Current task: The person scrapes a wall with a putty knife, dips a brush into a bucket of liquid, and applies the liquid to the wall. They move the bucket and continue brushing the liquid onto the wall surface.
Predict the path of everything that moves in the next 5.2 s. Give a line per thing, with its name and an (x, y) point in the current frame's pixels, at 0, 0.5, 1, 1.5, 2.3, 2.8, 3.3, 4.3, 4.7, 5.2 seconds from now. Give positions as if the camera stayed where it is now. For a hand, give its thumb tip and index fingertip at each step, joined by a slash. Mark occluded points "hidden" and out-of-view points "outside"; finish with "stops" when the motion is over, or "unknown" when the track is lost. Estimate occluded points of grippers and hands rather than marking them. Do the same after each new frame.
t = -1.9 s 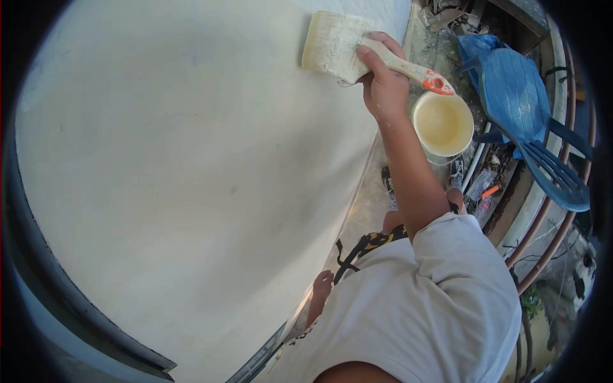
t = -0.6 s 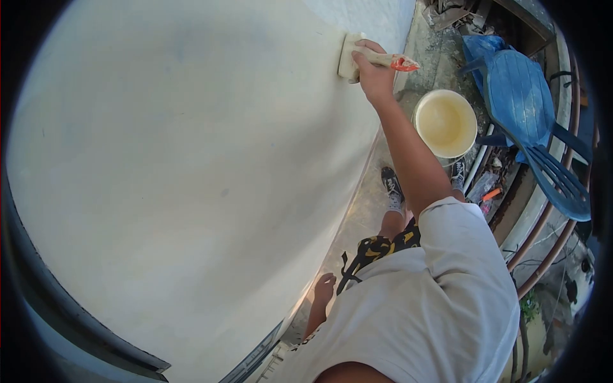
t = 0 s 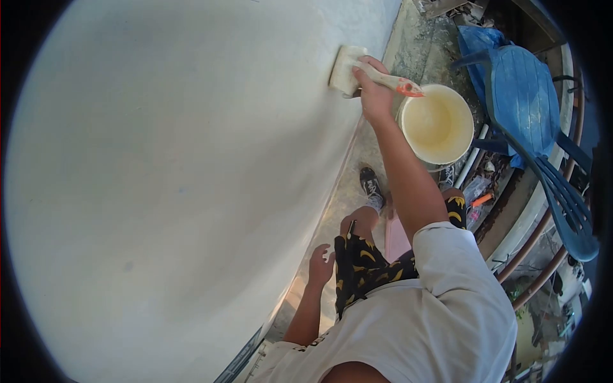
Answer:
wide paint brush with orange-tipped handle: (365, 75) (376, 81) (369, 81) (383, 87) (379, 82) (375, 79) (373, 101) (391, 126) (455, 150) (464, 175)
left hand: (334, 253)/(329, 246) (370, 192)/(364, 184) (379, 188)/(375, 180) (405, 193)/(402, 189) (388, 158)/(389, 155) (384, 158)/(384, 155) (377, 165)/(372, 160) (370, 166)/(361, 163) (412, 142)/(400, 136) (410, 156)/(407, 150)
right hand: (355, 69)/(360, 60) (371, 77)/(375, 69) (369, 82)/(373, 71) (383, 88)/(392, 69) (377, 81)/(381, 72) (380, 77)/(384, 64) (366, 99)/(369, 90) (389, 127)/(394, 117) (455, 151)/(462, 143) (462, 175)/(466, 168)

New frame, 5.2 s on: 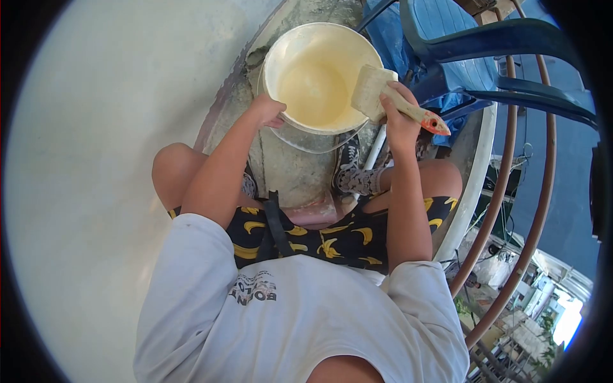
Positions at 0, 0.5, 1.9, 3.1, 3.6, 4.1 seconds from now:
wide paint brush with orange-tipped handle: (390, 98) (341, 90) (329, 119) (330, 117) (339, 97) (362, 87)
white bucket of yellowish liquid: (322, 81) (330, 101) (340, 118) (339, 117) (343, 110) (334, 82)
left hand: (285, 108)/(282, 105) (284, 134)/(264, 121) (286, 141)/(274, 125) (287, 139)/(276, 123) (293, 129)/(280, 115) (297, 102)/(291, 99)
right hand: (386, 96)/(390, 85) (335, 90)/(335, 79) (328, 123)/(326, 116) (329, 122)/(329, 116) (335, 97)/(339, 91) (365, 83)/(363, 71)

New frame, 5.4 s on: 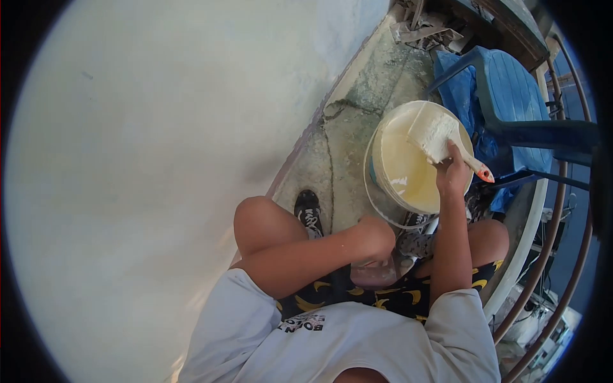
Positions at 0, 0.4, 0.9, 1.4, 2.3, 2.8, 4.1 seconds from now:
wide paint brush with orange-tipped handle: (446, 142) (351, 101) (338, 98) (340, 81) (336, 71) (338, 69) (344, 102)
left hand: (379, 256)/(372, 248) (370, 301)/(368, 295) (372, 277)/(371, 267) (374, 273)/(373, 260) (376, 273)/(375, 264) (368, 281)/(374, 265) (397, 261)/(405, 234)
right hand: (450, 141)/(451, 133) (349, 97)/(352, 97) (334, 90)/(340, 91) (332, 76)/(340, 76) (331, 66)/(338, 65) (330, 67)/(337, 65) (339, 96)/(347, 99)

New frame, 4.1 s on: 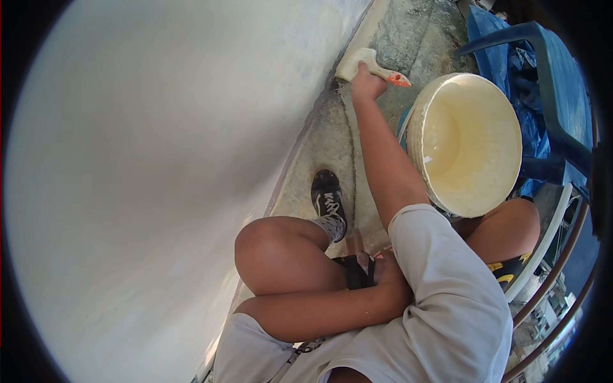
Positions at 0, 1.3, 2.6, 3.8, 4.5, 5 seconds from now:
wide paint brush with orange-tipped handle: (366, 67) (375, 60) (368, 69) (374, 38) (370, 39) (375, 45)
left hand: (432, 291)/(445, 259) (414, 282)/(420, 259) (421, 282)/(423, 257) (425, 283)/(429, 253) (420, 282)/(424, 253) (417, 281)/(420, 254)
right hand: (359, 60)/(368, 63) (372, 54)/(378, 55) (364, 62)/(371, 62) (372, 30)/(377, 33) (364, 32)/(371, 36) (369, 38)/(376, 43)

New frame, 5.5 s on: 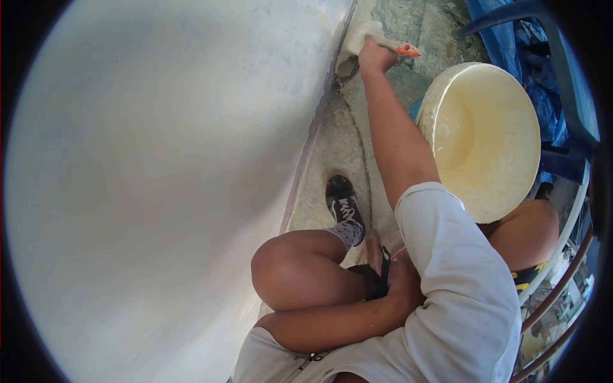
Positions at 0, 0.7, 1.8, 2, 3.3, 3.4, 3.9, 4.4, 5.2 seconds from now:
wide paint brush with orange-tipped handle: (374, 40) (370, 34) (367, 35) (369, 33) outside outside hidden (493, 171) (455, 162)
white bucket of yellowish liquid: (478, 143) (478, 143) (478, 143) (478, 143) (478, 143) (478, 143) (476, 134) (467, 149) (470, 171)
left hand: (430, 293)/(433, 265) (434, 286)/(435, 261) (432, 281)/(431, 254) (430, 286)/(430, 259) (439, 273)/(439, 252) (437, 279)/(445, 254) (445, 190)/(400, 162) (426, 203)/(412, 172) (421, 230)/(396, 193)
right hand: (368, 33)/(376, 36) (362, 28)/(372, 31) (360, 30)/(367, 34) (364, 28)/(370, 30) outside outside unknown

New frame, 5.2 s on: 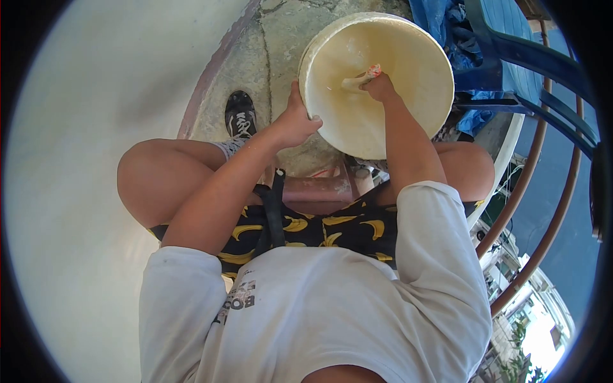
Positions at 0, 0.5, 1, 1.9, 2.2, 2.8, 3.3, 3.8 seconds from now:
wide paint brush with orange-tipped handle: (360, 80) (361, 86) (358, 85) (365, 77) (383, 55) (420, 49) (420, 48) (422, 57)
white bucket of yellowish liquid: (376, 86) (376, 88) (376, 89) (377, 83) (380, 66) (379, 49) (389, 58) (400, 59)
left hand: (318, 118)/(292, 81) (316, 118)/(296, 79) (318, 119)/(296, 81) (324, 113)/(302, 73) (334, 87)/(313, 53) (336, 61)/(323, 45) (351, 77)/(338, 62) (365, 77)/(318, 72)
right hand: (360, 88)/(359, 79) (361, 92)/(360, 83) (359, 91)/(357, 82) (364, 85)/(366, 75) (382, 56)/(387, 50) (406, 49)/(414, 33) (409, 49)/(421, 32) (407, 54)/(424, 39)

